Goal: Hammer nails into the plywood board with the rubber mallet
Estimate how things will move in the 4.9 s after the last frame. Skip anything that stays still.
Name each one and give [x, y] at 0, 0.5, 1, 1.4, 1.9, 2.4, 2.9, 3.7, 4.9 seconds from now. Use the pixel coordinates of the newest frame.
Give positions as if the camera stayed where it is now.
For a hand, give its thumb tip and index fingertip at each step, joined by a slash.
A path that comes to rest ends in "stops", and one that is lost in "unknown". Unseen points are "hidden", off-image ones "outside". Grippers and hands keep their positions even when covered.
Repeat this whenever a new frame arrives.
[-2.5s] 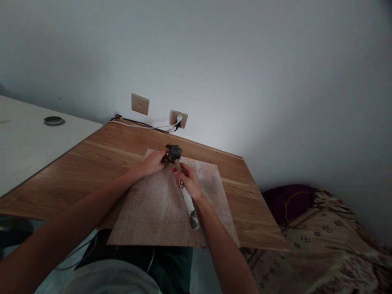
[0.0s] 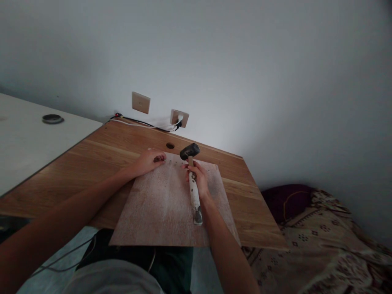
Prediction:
black rubber mallet with white handle: [193, 180] [178, 180] [174, 186] [181, 181] [203, 195] [202, 199] stops
plywood board: [175, 201] [175, 201] [175, 201] [175, 201] [175, 201] [175, 201] [183, 201] [236, 203] [185, 191]
left hand: [164, 162]/[164, 162] [162, 161]/[166, 153] [161, 161]/[165, 154] [162, 161]/[165, 156] [162, 161]/[165, 157] [161, 162]/[163, 153] [163, 171]/[167, 150] [213, 177]/[210, 166] [173, 161]/[170, 151]
right hand: [188, 167]/[186, 163] [171, 167]/[169, 163] [167, 171]/[165, 166] [178, 164]/[176, 162] [209, 183]/[207, 185] [201, 235]/[204, 211] [219, 238]/[218, 224] [285, 245]/[291, 237] [235, 227]/[229, 216]

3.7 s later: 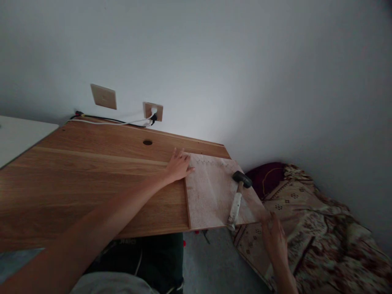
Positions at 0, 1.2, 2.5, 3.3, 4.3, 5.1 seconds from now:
plywood board: [218, 190] [165, 187] [159, 186] stops
bunch of small nails: [207, 163] [207, 163] [207, 163] [164, 150] hidden hidden
left hand: [194, 169]/[191, 159] [151, 158]/[147, 149] [152, 155]/[154, 157] [164, 137]/[165, 142] [161, 155]/[160, 155] [162, 144]/[161, 147]
right hand: [262, 219]/[267, 210] [217, 213]/[211, 204] [187, 155]/[185, 158] [169, 141]/[168, 142] [176, 153]/[172, 153] [172, 149]/[175, 154]

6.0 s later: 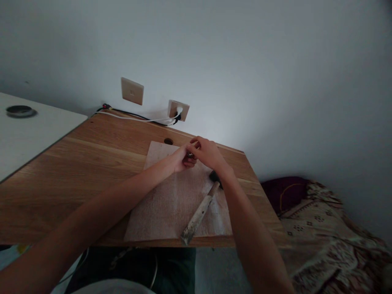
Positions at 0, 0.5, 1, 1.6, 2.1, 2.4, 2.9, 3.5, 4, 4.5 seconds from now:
plywood board: [182, 192] [182, 192] [182, 192] [182, 192] [185, 191] [181, 188] [134, 185] [89, 186] [118, 188] [180, 200]
bunch of small nails: [190, 156] [203, 158] [197, 164] [187, 173] stops
left hand: [197, 146]/[193, 150] [206, 137]/[209, 150] [209, 127]/[211, 139] [205, 129]/[204, 139] [145, 193]/[144, 188] [139, 201]/[137, 187] [63, 176]/[67, 177] outside [40, 197]/[48, 188] unknown
right hand: [189, 145]/[190, 145] [208, 146]/[193, 144] unknown

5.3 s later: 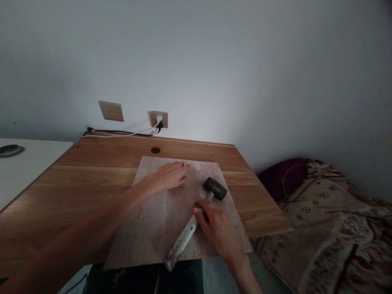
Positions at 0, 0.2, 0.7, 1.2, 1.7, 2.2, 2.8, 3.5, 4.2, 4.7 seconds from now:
black rubber mallet with white handle: [195, 219] [198, 218] [200, 219] [198, 219] [201, 223] [209, 226] [171, 188] [168, 193] [188, 185] [184, 186]
left hand: [183, 178]/[185, 175] [184, 177]/[186, 176] [178, 174]/[184, 173] [160, 165]/[164, 163] [159, 168]/[163, 166] [157, 159]/[159, 159] [159, 168]/[161, 164] [159, 169]/[161, 156] [169, 186]/[173, 191] [170, 176]/[177, 179]
right hand: [197, 209]/[193, 205] [197, 205]/[195, 209] [199, 205]/[196, 208] [200, 206]/[197, 208] [204, 206]/[210, 200] [209, 205]/[212, 207] [167, 176]/[170, 166] [164, 185]/[168, 171] [189, 173]/[189, 164] [184, 174]/[184, 165]

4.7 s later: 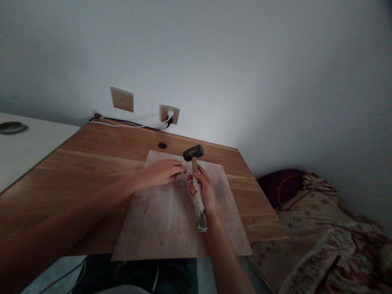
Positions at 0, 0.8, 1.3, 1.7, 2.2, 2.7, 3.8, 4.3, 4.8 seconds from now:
black rubber mallet with white handle: [197, 185] [193, 187] [189, 190] [188, 190] [189, 190] [193, 187] [196, 188] [192, 190] [192, 191]
left hand: [177, 173]/[184, 176] [174, 165]/[176, 164] [172, 164]/[176, 157] [172, 164]/[176, 154] [171, 164]/[172, 157] [168, 174]/[168, 174] [178, 166]/[182, 163] [180, 168]/[185, 161] [179, 167]/[185, 159]
right hand: [195, 173]/[193, 164] [190, 175]/[189, 163] [185, 177]/[186, 168] [184, 180]/[184, 169] [185, 180]/[185, 169] [191, 175]/[192, 167] [194, 174]/[196, 169] [188, 176]/[192, 172] [188, 178]/[191, 172]

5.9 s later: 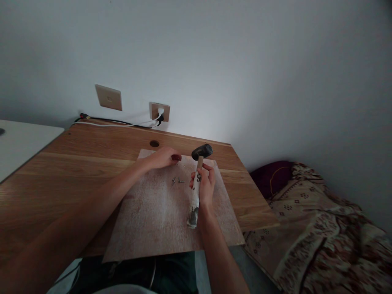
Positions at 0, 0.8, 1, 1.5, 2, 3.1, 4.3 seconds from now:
black rubber mallet with white handle: [197, 182] [191, 185] [187, 185] [186, 188] [187, 188] [191, 185] [195, 184]
left hand: [175, 162]/[180, 162] [177, 164]/[181, 158] [178, 165]/[182, 154] [176, 165]/[182, 156] [176, 165]/[182, 156] [170, 173]/[175, 171] [186, 161]/[186, 165]
right hand: [199, 166]/[202, 166] [189, 169]/[193, 166] [185, 170]/[189, 167] [182, 174]/[185, 169] [183, 174]/[186, 169] [190, 171]/[194, 167] [196, 169]/[200, 166]

